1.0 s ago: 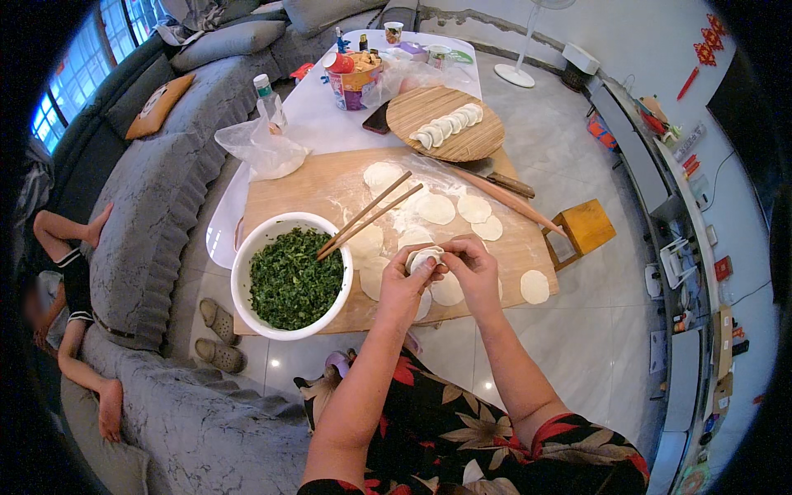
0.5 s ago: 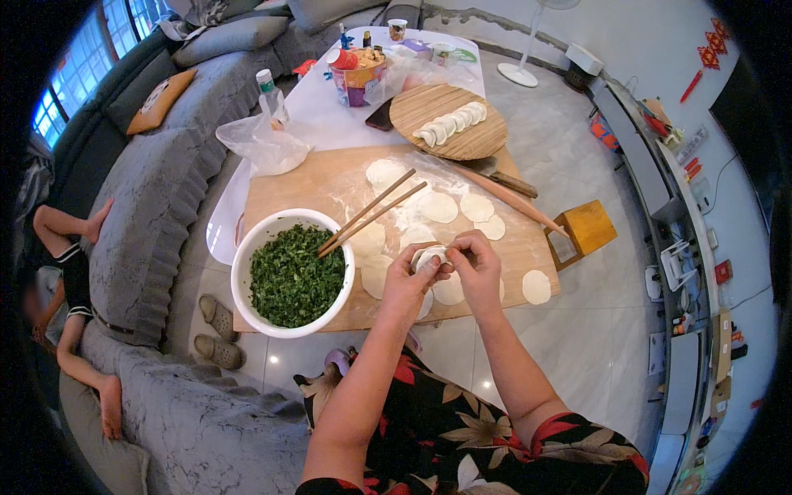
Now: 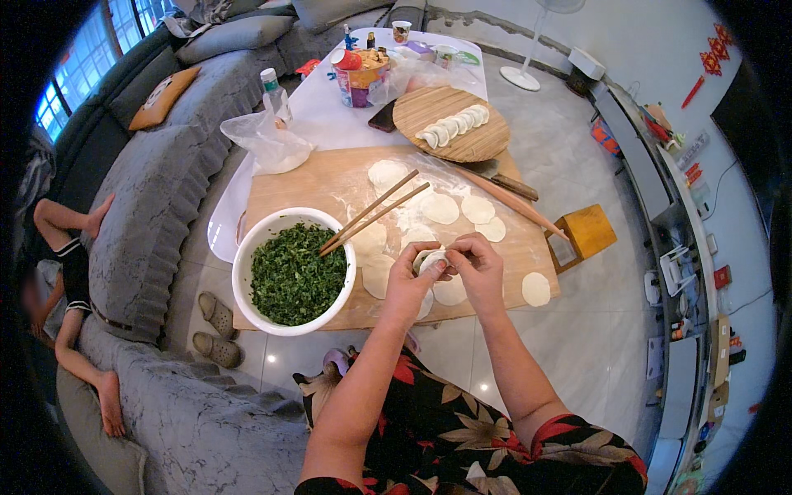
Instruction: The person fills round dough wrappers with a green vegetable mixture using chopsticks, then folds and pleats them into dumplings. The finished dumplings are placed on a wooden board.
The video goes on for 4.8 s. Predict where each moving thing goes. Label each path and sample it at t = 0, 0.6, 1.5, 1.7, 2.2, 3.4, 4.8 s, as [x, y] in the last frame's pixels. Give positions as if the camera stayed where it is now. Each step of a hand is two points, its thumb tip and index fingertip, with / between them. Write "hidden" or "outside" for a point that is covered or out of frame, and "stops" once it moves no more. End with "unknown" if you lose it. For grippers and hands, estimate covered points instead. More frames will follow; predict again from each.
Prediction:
right hand: [451, 253]/[451, 252] [452, 251]/[451, 252] [452, 252]/[452, 251] [453, 252]/[454, 251] [454, 252]/[456, 251] [448, 257]/[450, 254] [435, 263]/[439, 259]

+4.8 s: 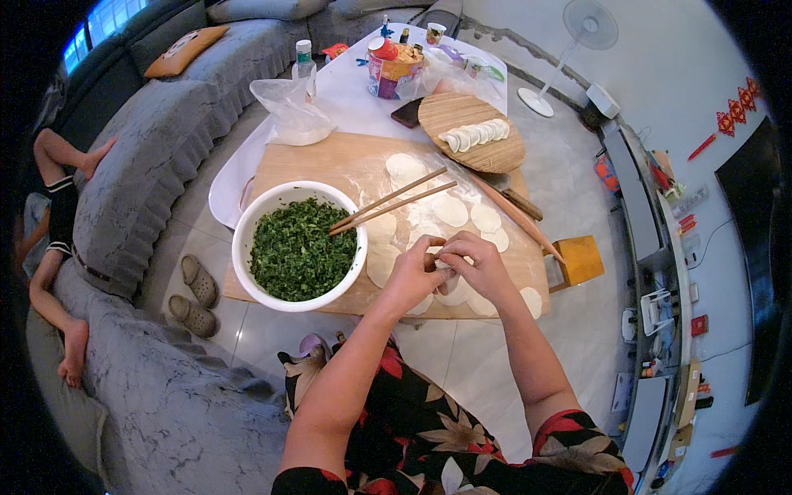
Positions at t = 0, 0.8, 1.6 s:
left hand: [449, 271]/[446, 248] [435, 246]/[439, 242] [431, 250]/[426, 253]

